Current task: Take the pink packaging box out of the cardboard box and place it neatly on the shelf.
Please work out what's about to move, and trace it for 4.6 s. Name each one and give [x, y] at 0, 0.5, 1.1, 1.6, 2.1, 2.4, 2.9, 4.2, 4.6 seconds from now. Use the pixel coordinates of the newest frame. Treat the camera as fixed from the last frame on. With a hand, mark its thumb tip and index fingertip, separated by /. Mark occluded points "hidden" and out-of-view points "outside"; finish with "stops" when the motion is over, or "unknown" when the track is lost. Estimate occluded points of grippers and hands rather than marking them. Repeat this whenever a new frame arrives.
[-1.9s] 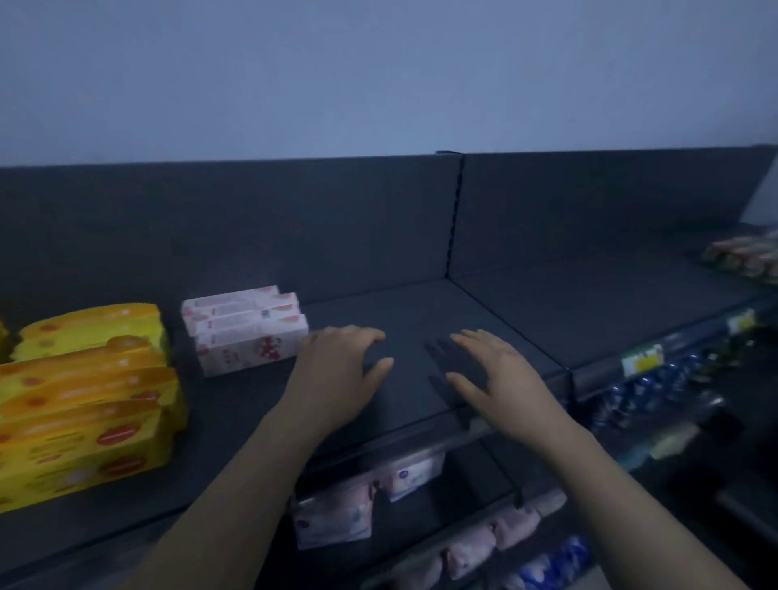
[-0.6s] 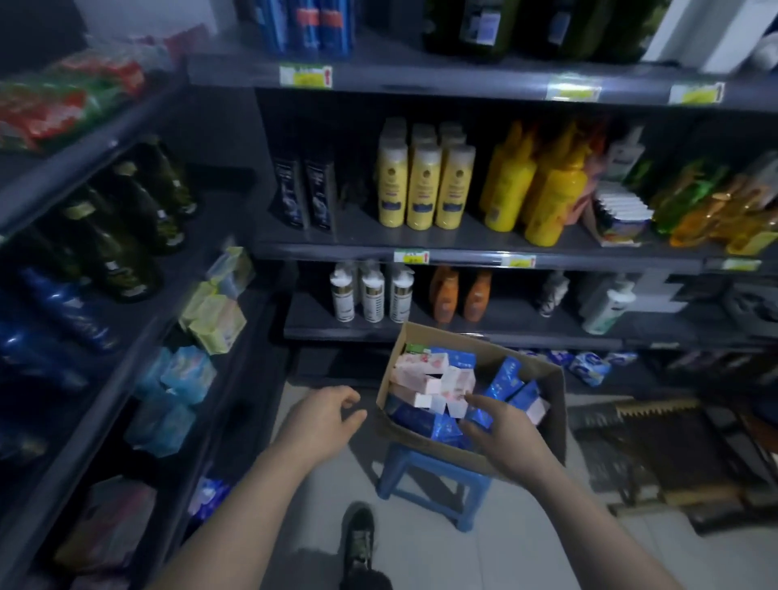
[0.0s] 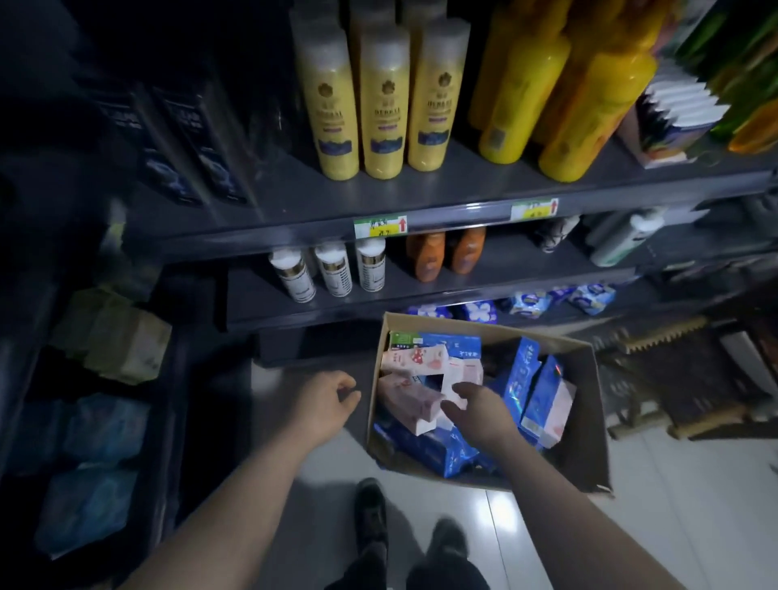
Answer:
pink toothpaste box: [410, 394] [414, 392] [424, 376] [367, 354] [357, 347] [332, 342] [218, 476] hidden hidden
pink toothpaste box: [415, 359] [415, 359] [415, 359] [412, 363] [421, 340] [410, 303] [298, 349] hidden hidden
left hand: [356, 392]/[353, 383] [361, 383]/[360, 378] [433, 394]/[422, 368] [379, 334]/[355, 304] [346, 326]/[321, 319] [313, 315]/[281, 312] [169, 491]/[119, 472] unknown
right hand: [445, 401]/[454, 387] [429, 403]/[437, 395] [457, 377]/[445, 353] [433, 367]/[435, 346] [442, 355]/[442, 331] [438, 328]/[435, 292] [340, 344]/[319, 312] unknown

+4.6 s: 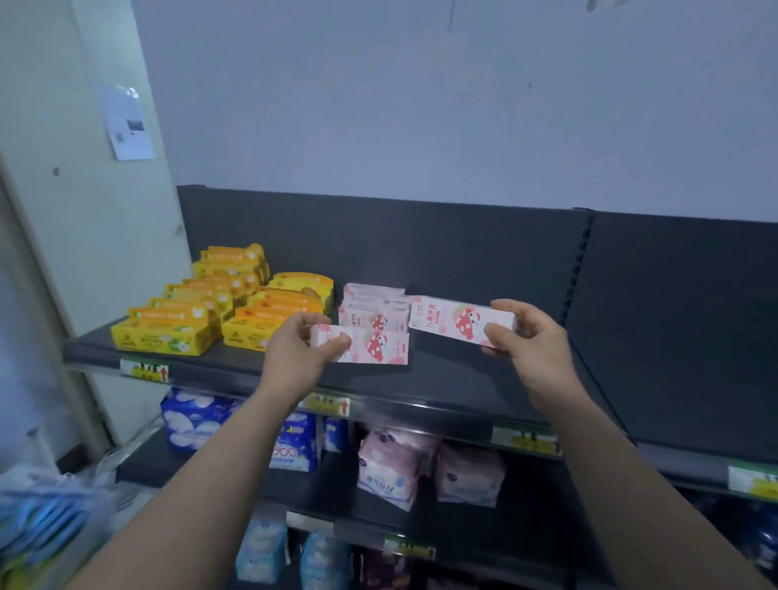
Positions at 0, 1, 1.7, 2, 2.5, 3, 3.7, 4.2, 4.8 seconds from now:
pink toothpaste box: [361, 346] [360, 326] [368, 320] stops
pink toothpaste box: [462, 321] [416, 318] [360, 334] stops
left hand: [348, 337]/[331, 324] [353, 322]/[348, 305] [325, 298]/[330, 298] [350, 317]/[356, 313] [515, 405]/[524, 403] outside unknown
right hand: [488, 328]/[491, 308] [440, 315]/[443, 302] [385, 347]/[396, 327] [402, 345]/[425, 319] [567, 463]/[601, 431] outside unknown

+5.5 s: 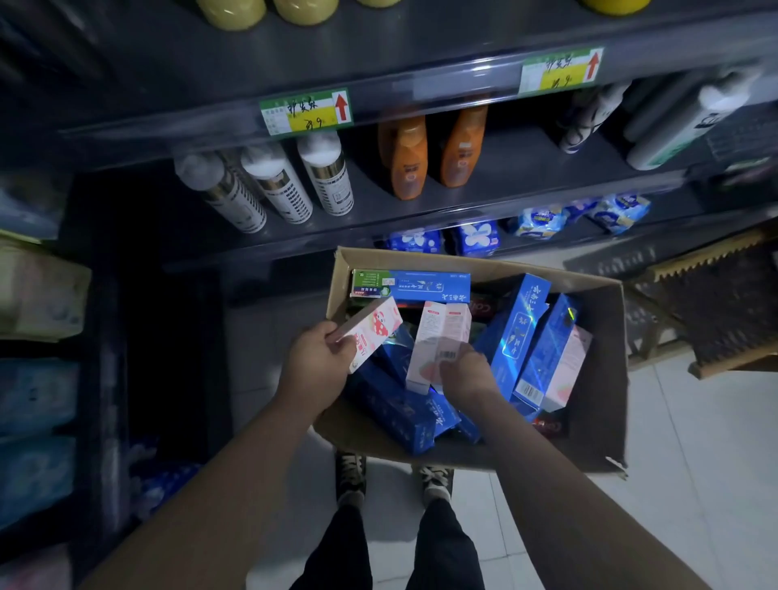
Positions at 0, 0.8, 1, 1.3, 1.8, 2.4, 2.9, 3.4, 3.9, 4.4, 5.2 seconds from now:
pink toothpaste box: [366, 332] [289, 295] [212, 304] outside hidden hidden hidden hidden hidden hidden hidden
pink toothpaste box: [452, 343] [418, 302] [361, 275] [92, 300] hidden hidden hidden hidden hidden hidden hidden
left hand: [350, 336]/[346, 334] [245, 292]/[229, 273] [120, 295]/[100, 266] outside unknown
right hand: [439, 368]/[453, 361] [415, 326]/[423, 324] [361, 304]/[382, 289] [122, 311]/[162, 307] unknown

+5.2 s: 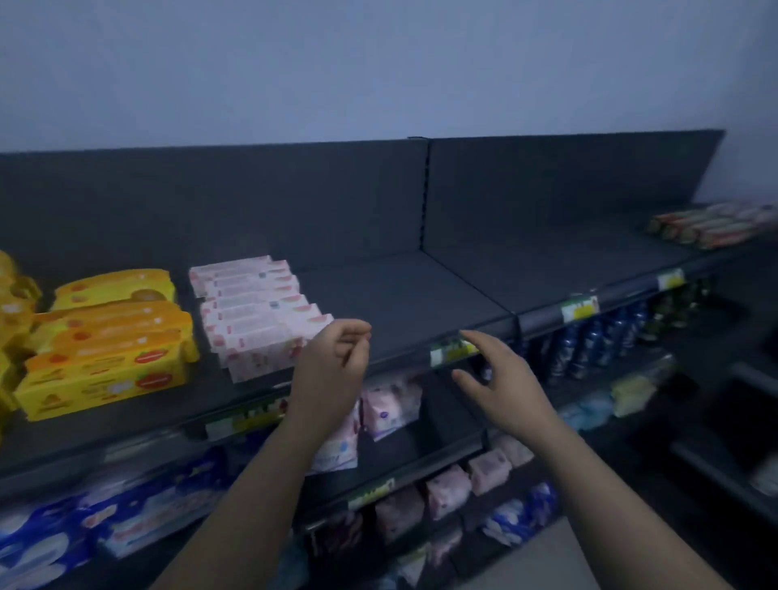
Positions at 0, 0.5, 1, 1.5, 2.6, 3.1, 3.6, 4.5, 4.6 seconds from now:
left hand: [362, 341]/[371, 332] [655, 431]/[668, 427] outside outside outside outside outside outside outside
right hand: [454, 369]/[459, 328] [768, 501]/[767, 462] outside outside outside outside outside outside outside

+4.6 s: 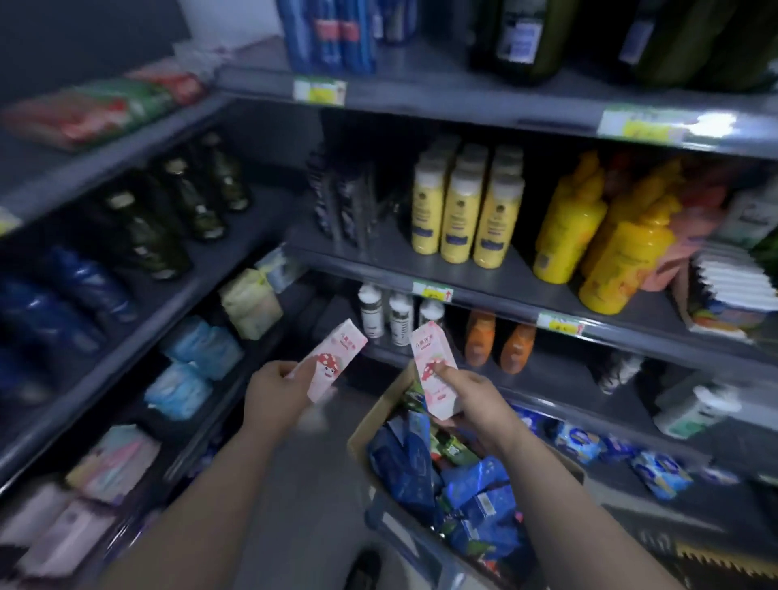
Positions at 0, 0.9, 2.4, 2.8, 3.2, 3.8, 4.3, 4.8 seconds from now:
pink toothpaste box: [331, 359] outside hidden hidden hidden hidden hidden hidden
pink toothpaste box: [436, 370] outside hidden hidden hidden hidden hidden hidden
left hand: [315, 357]/[310, 376] outside unknown
right hand: [432, 365]/[428, 384] outside unknown

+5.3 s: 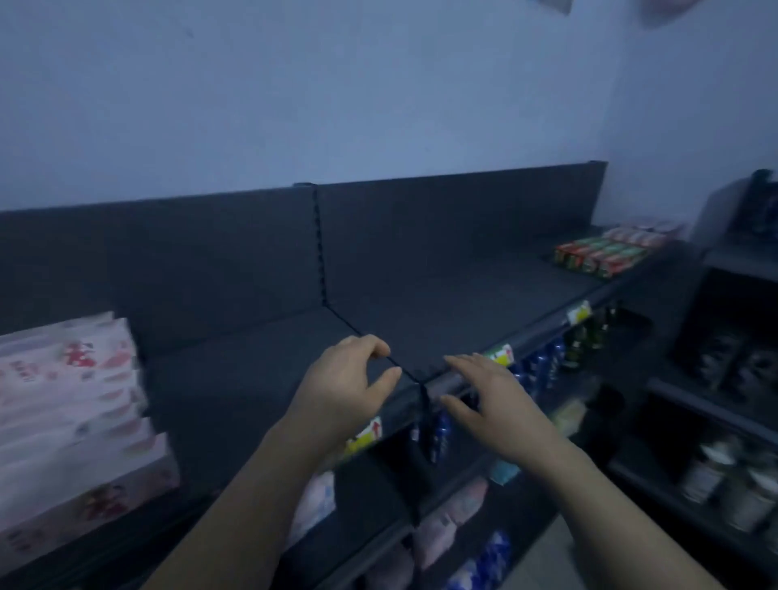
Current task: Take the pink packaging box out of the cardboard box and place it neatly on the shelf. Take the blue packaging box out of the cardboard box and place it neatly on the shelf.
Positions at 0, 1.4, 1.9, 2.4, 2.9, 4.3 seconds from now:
left hand: [398, 362]/[389, 347] outside outside outside outside outside
right hand: [437, 391]/[442, 348] outside outside outside outside outside

